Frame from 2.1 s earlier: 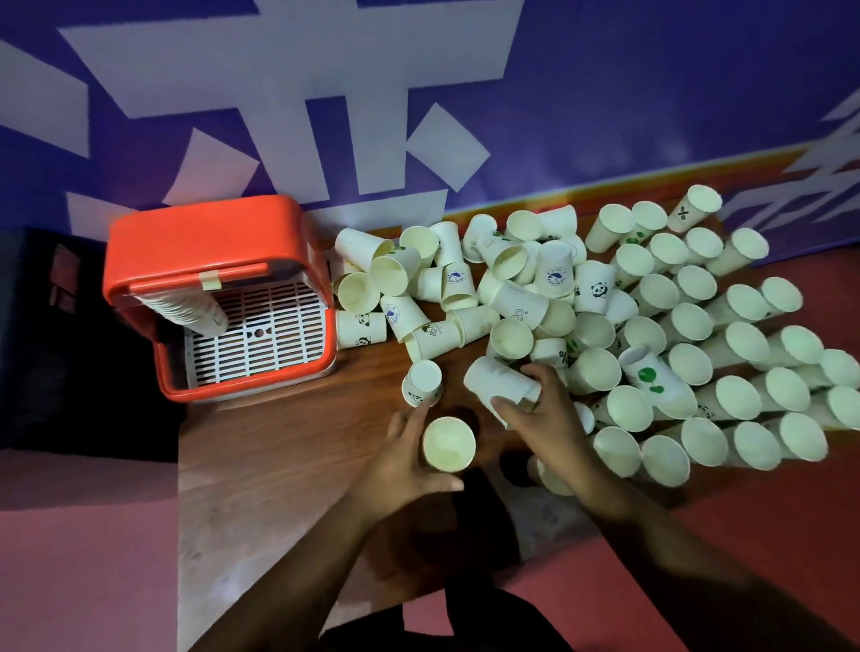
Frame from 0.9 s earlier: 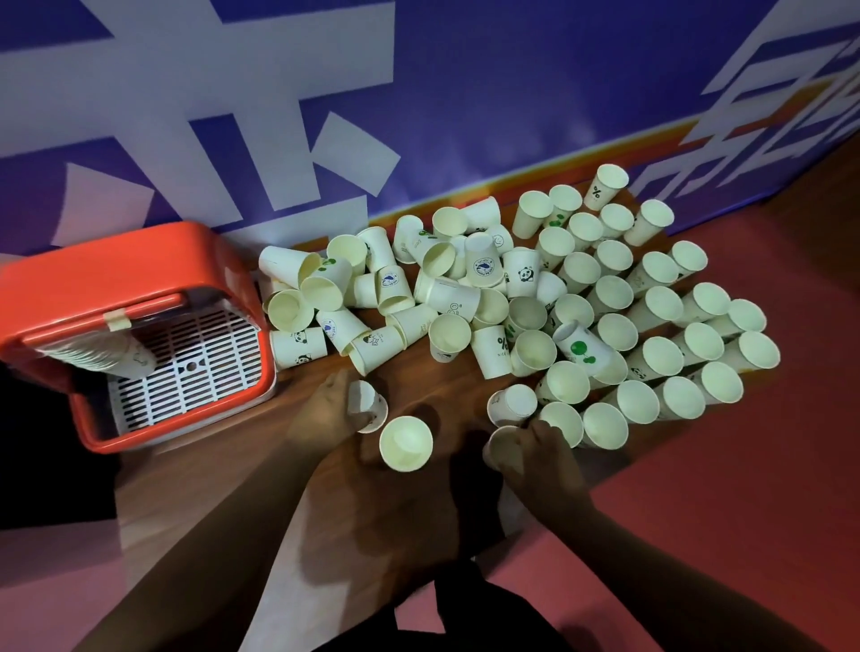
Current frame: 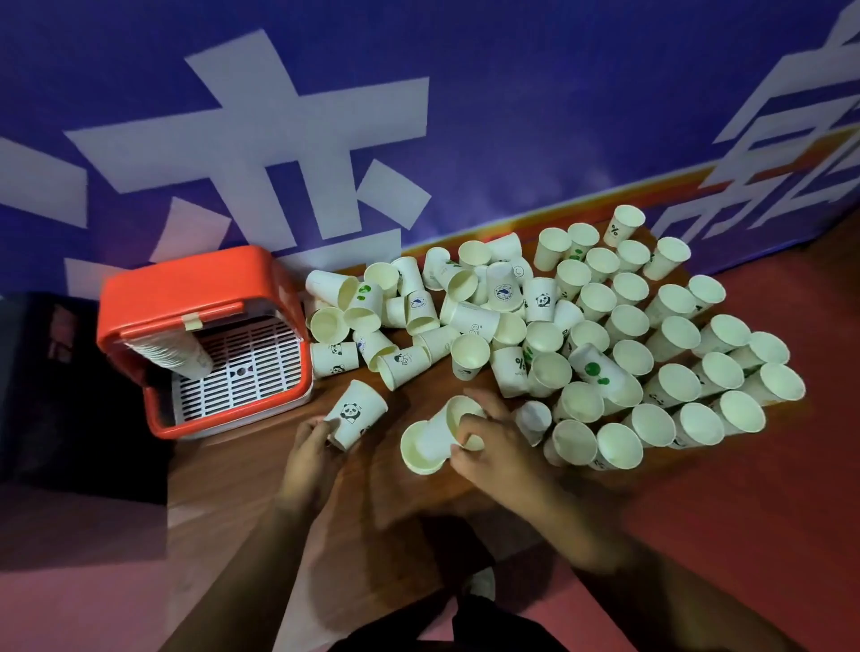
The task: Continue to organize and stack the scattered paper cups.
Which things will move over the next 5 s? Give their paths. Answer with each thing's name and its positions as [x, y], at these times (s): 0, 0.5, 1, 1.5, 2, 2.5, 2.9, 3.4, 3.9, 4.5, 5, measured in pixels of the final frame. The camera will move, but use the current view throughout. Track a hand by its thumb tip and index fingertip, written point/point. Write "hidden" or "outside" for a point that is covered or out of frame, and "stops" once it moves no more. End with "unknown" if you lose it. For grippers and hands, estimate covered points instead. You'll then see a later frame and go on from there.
stack of white paper cups with green print: [422, 449] [422, 449] [422, 449] [418, 461] [410, 465] stops
paper cup with panda print: [355, 414] [354, 415] [416, 425] [417, 451] hidden hidden hidden hidden hidden hidden hidden
white paper cup: [450, 428] [416, 456] hidden hidden hidden hidden hidden hidden hidden hidden hidden
white paper cup with faint print: [532, 421] [532, 421] [532, 421] [532, 421] [532, 421] [526, 421] [512, 378] [391, 370] [335, 404] [394, 426] [411, 445]
white paper cup: [571, 444] [571, 444] [571, 444] [571, 444] [547, 436] [551, 441] [572, 416] [475, 402] [424, 447] [407, 475] hidden
left hand: [336, 424]/[335, 421] [335, 429]/[338, 420] [411, 428]/[409, 398] [414, 476]/[408, 428] [486, 420]/[479, 396] [524, 429]/[531, 396] [513, 386]/[498, 354] [379, 390]/[375, 395] [325, 426]/[322, 429] [384, 453]/[379, 419] [399, 460]/[393, 415]
right hand: [452, 451]/[464, 449] [402, 421]/[420, 390] [419, 443]/[434, 397] [426, 475]/[434, 427] [552, 443]/[567, 431] [568, 465]/[570, 463] [585, 434]/[595, 432] [475, 415]/[475, 380] [420, 472]/[416, 406] [412, 410]/[415, 395] [414, 468]/[424, 418]

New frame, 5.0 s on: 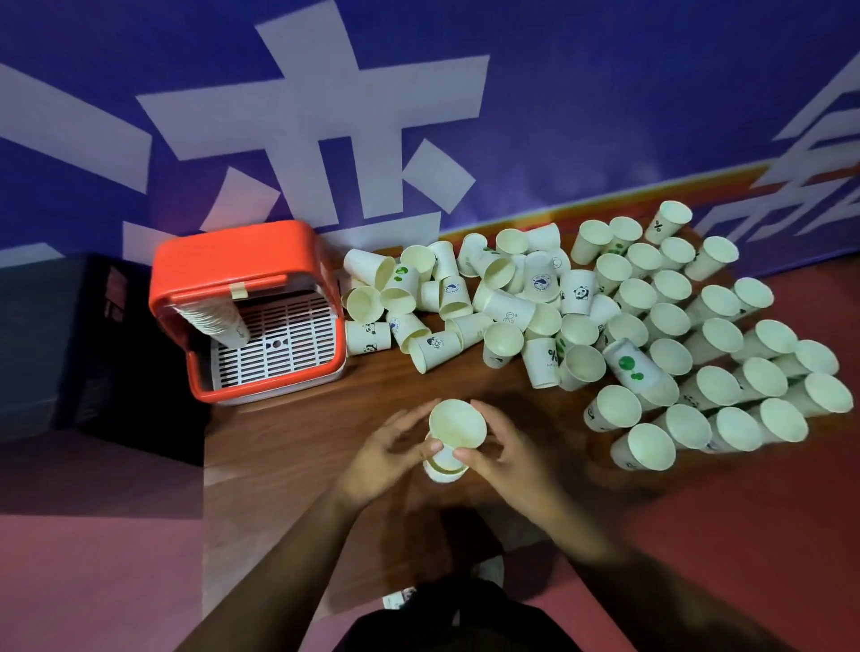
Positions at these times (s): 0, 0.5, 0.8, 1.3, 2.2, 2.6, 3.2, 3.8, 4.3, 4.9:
stack of white paper cups with green print: [445, 467] [437, 470] [423, 464] [423, 464] [423, 464] [423, 464] [445, 468] [465, 478] [505, 463] [515, 471]
white paper cup with faint print: [456, 430] [437, 462] hidden hidden hidden hidden hidden hidden hidden hidden
paper cup with black print: [645, 448] [645, 448] [645, 448] [636, 449] [617, 448] [580, 417] [450, 457] [478, 445] hidden hidden
paper cup with green leaf print: [684, 428] [684, 428] [684, 428] [684, 428] [702, 443] [692, 417] [542, 414] [527, 411] [534, 421] hidden
paper cup with panda print: [613, 409] [613, 409] [613, 409] [613, 409] [613, 409] [613, 409] [613, 409] [613, 409] [613, 409] [604, 438]
left hand: [443, 443]/[439, 400] [421, 461]/[424, 431] [466, 427]/[467, 414] [649, 465]/[637, 440] [658, 469]/[620, 433] [619, 436]/[586, 390] [474, 487]/[458, 425] [494, 484]/[481, 425] [547, 457]/[521, 417] [568, 461]/[537, 441]
right hand: [456, 453]/[469, 406] [454, 479]/[473, 431] [575, 479]/[585, 459] [665, 457]/[672, 442] [700, 460]/[701, 468] [697, 438]/[708, 437] [545, 422]/[558, 426] [541, 399]/[554, 375] [583, 420]/[589, 405] [631, 427]/[631, 425]

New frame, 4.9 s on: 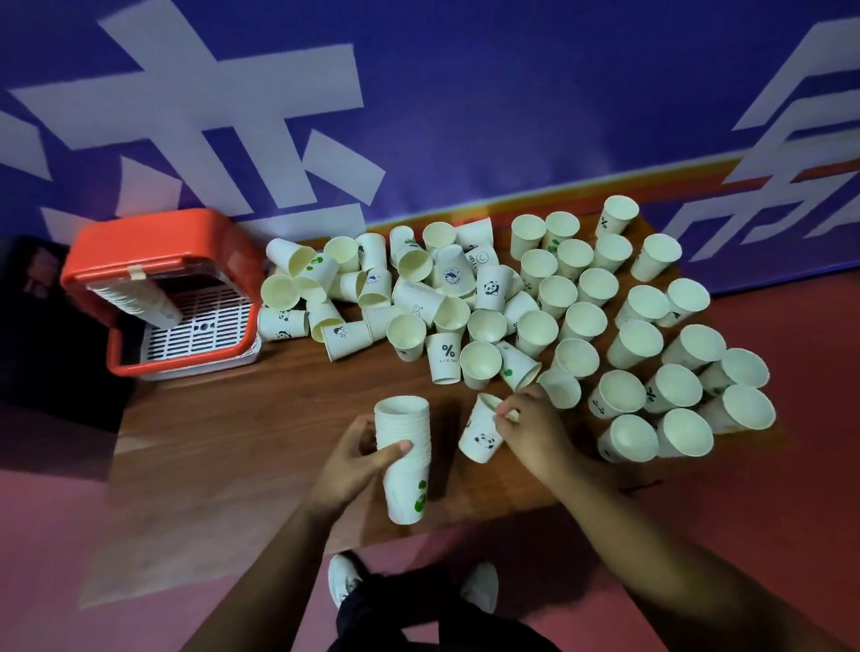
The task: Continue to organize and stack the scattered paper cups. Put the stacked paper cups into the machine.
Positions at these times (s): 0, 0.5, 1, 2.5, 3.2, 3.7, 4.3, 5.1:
stack of white paper cups with green print: [404, 460] [379, 471] [262, 434] [203, 332] [205, 315] [204, 312] [184, 314] [184, 314]
paper cup with panda print: [484, 428] [404, 402] [235, 397] hidden hidden hidden hidden hidden
paper cup with dark cartoon print: [347, 340] [347, 340] [347, 340] [347, 340] [347, 340] [347, 340] [347, 340] [333, 358]
left hand: [411, 447]/[395, 428] [398, 472]/[382, 425] [233, 443]/[226, 404] [159, 344]/[160, 323] [160, 325]/[161, 309] [163, 327]/[164, 309] [204, 356]/[209, 351] [316, 357]/[308, 345]
right hand: [500, 416]/[500, 414] [413, 402]/[414, 401] [261, 414]/[280, 378] [176, 344]/[188, 312] [178, 316]/[193, 307] [180, 312]/[198, 305] [307, 347]/[311, 324] [350, 366]/[355, 348]

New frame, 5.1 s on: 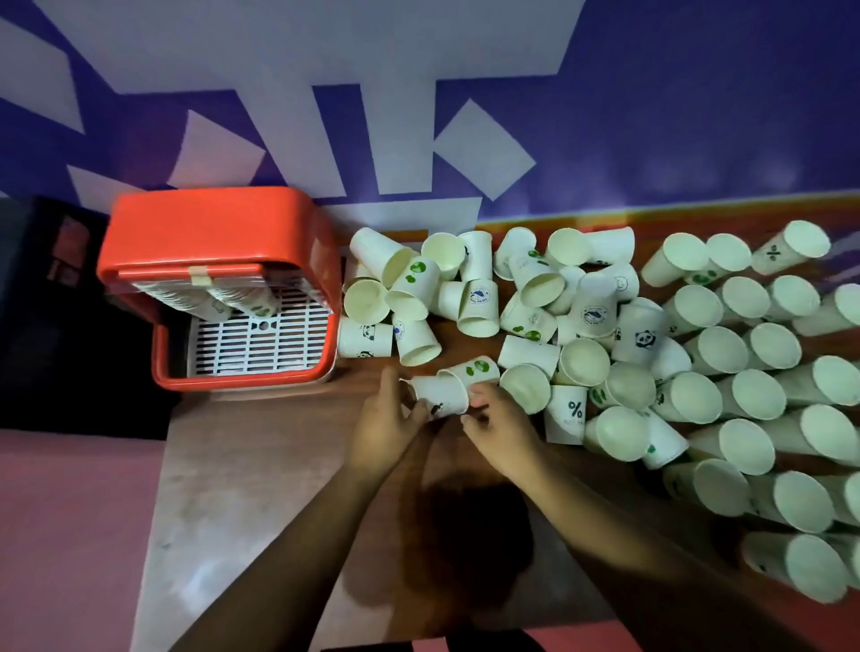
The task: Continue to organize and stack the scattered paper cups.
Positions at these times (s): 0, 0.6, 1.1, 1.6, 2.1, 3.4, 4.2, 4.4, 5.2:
paper cup with dark cartoon print: [437, 395] [425, 437] [420, 459] [472, 474] [489, 488] [519, 493] [529, 510] [525, 525] [554, 503]
paper cup with green leaf print: [472, 374] [480, 407] [492, 446] [500, 450] [489, 477] hidden hidden hidden hidden
paper cup with black print: [524, 389] [524, 389] [524, 389] [524, 389] [524, 389] [492, 454] hidden hidden hidden
white paper cup: [582, 363] [582, 363] [582, 363] [582, 363] [582, 363] [563, 373] [557, 468] [547, 480] [539, 486]
paper cup with percent sign: [566, 414] [566, 414] [566, 414] [566, 414] [566, 414] [566, 414] [566, 414] [566, 414] [557, 433]
left hand: [426, 402]/[415, 383] [407, 462]/[413, 454] [410, 489]/[415, 484] [447, 454]/[447, 420] [470, 484]/[473, 442] [504, 482]/[484, 413] [493, 516]/[514, 445] [449, 450]/[474, 427] [525, 437]/[527, 418]
right hand: [463, 415]/[468, 389] [490, 437]/[463, 395] [480, 466]/[498, 422] [491, 474]/[511, 432] [486, 499]/[506, 444] [571, 406]/[568, 397] [573, 490]/[585, 493] [545, 509]/[560, 503] [527, 525]/[555, 464]

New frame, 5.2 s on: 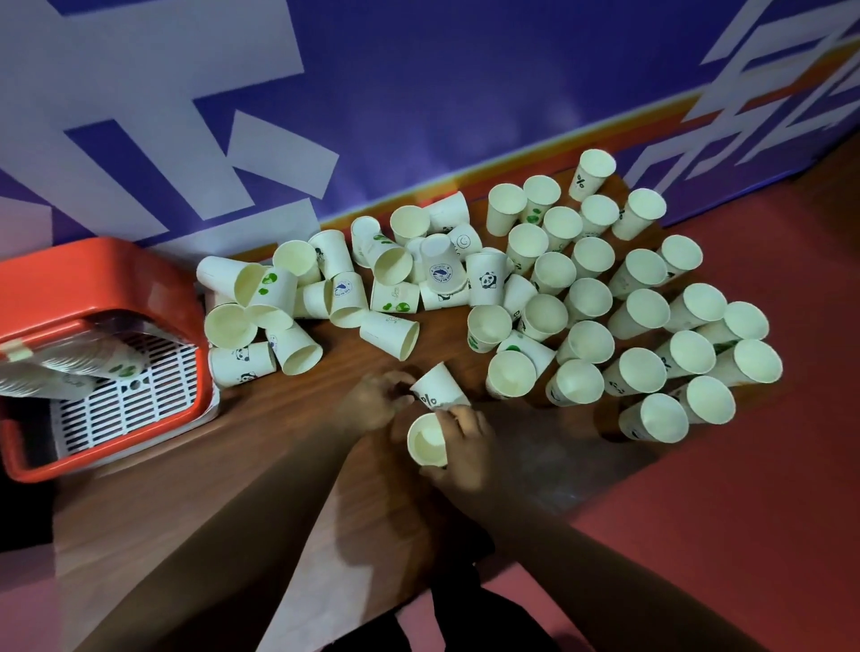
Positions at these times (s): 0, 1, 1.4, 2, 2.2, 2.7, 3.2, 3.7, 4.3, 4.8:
paper cup with dark cartoon print: [430, 444] [452, 440] [444, 439] [499, 430] stops
paper cup with percent sign: [438, 389] [463, 372] [454, 421] hidden hidden hidden hidden hidden hidden hidden
white paper cup with small print: [511, 375] [511, 367] [509, 378] [519, 419] [504, 423] hidden hidden hidden hidden hidden
paper cup with green leaf print: [529, 352] [529, 352] [529, 352] [529, 352] [529, 352] [528, 378] [532, 372] [473, 349] [498, 420] [541, 411]
paper cup with blue logo: [575, 383] [575, 383] [575, 383] [575, 383] [575, 383] [577, 382] [601, 373] [559, 395] [513, 437] hidden
left hand: [412, 401]/[413, 385] [438, 424]/[427, 370] [455, 467]/[450, 403] [451, 417]/[451, 389] [462, 384]/[461, 364] [498, 374]/[526, 355] [507, 389]/[523, 355] [467, 354]/[452, 326] [482, 437]/[468, 380] [527, 423]/[513, 374]
right hand: [419, 473]/[435, 414] [511, 397]/[516, 392] [512, 397]/[528, 398] [500, 454]/[521, 388] [485, 463]/[502, 394] [590, 411]/[583, 407] [607, 398]/[606, 395] [559, 423]/[559, 421] [530, 417]/[534, 390] [538, 420]/[542, 383]

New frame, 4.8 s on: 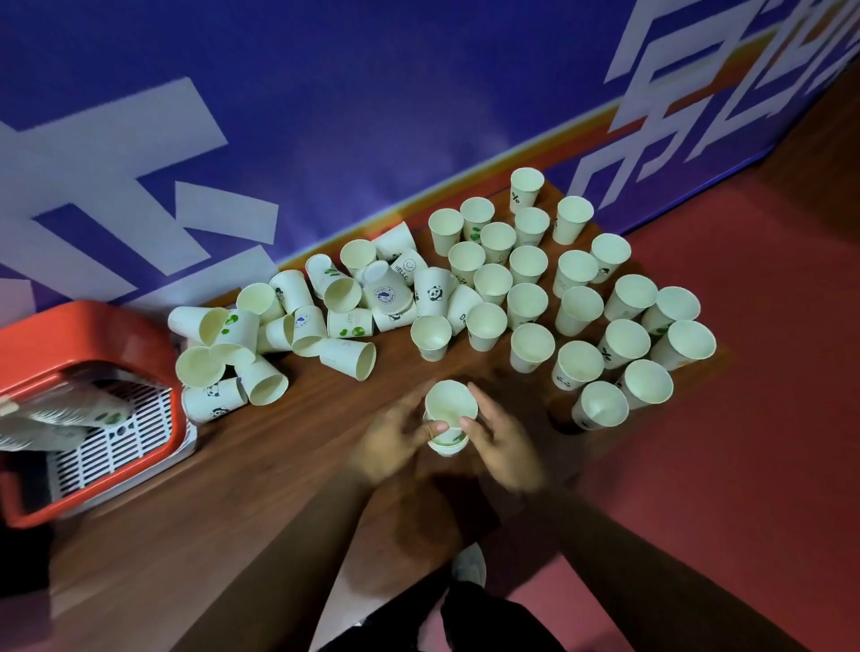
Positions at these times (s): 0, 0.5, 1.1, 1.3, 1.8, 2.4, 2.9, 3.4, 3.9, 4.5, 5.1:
paper cup with dark cartoon print: [449, 441] [438, 430] [451, 422] [451, 422] [451, 422] [451, 422] [445, 435] [450, 438] [442, 433] stops
paper cup with green leaf print: [450, 409] [434, 422] hidden hidden hidden hidden hidden hidden hidden hidden hidden
paper cup with blue logo: [601, 406] [601, 406] [579, 414] [593, 405] [631, 410] [525, 395] [486, 403] [451, 420] hidden hidden hidden
paper cup with panda print: [576, 366] [576, 366] [576, 366] [575, 360] [578, 364] [445, 394] [446, 426] hidden hidden hidden hidden
paper cup with yellow print: [531, 347] [531, 347] [531, 347] [531, 347] [531, 347] [531, 347] [531, 347] [531, 347] [521, 353] [531, 355] [474, 383]
paper cup with green print: [431, 337] [431, 337] [431, 337] [431, 337] [431, 337] [431, 337] [431, 337] [431, 337] [431, 337] [439, 342] [419, 364]
left hand: [449, 424]/[438, 382] [431, 440]/[420, 400] [545, 404]/[549, 379] [554, 393]/[557, 366] [575, 381]/[567, 371] [459, 409]/[438, 367] [450, 451]/[433, 394] [444, 438]/[438, 401] [423, 378]/[418, 367] [428, 354]/[426, 345] [408, 362]/[396, 372]
right hand: [463, 420]/[467, 386] [467, 432]/[472, 401] [596, 458]/[597, 438] [613, 432]/[610, 430] [640, 424]/[647, 423] [535, 397]/[547, 370] [484, 419]/[496, 369] [455, 445]/[458, 387] [514, 383]/[525, 361] [547, 367]/[548, 364] [480, 388]/[489, 384]

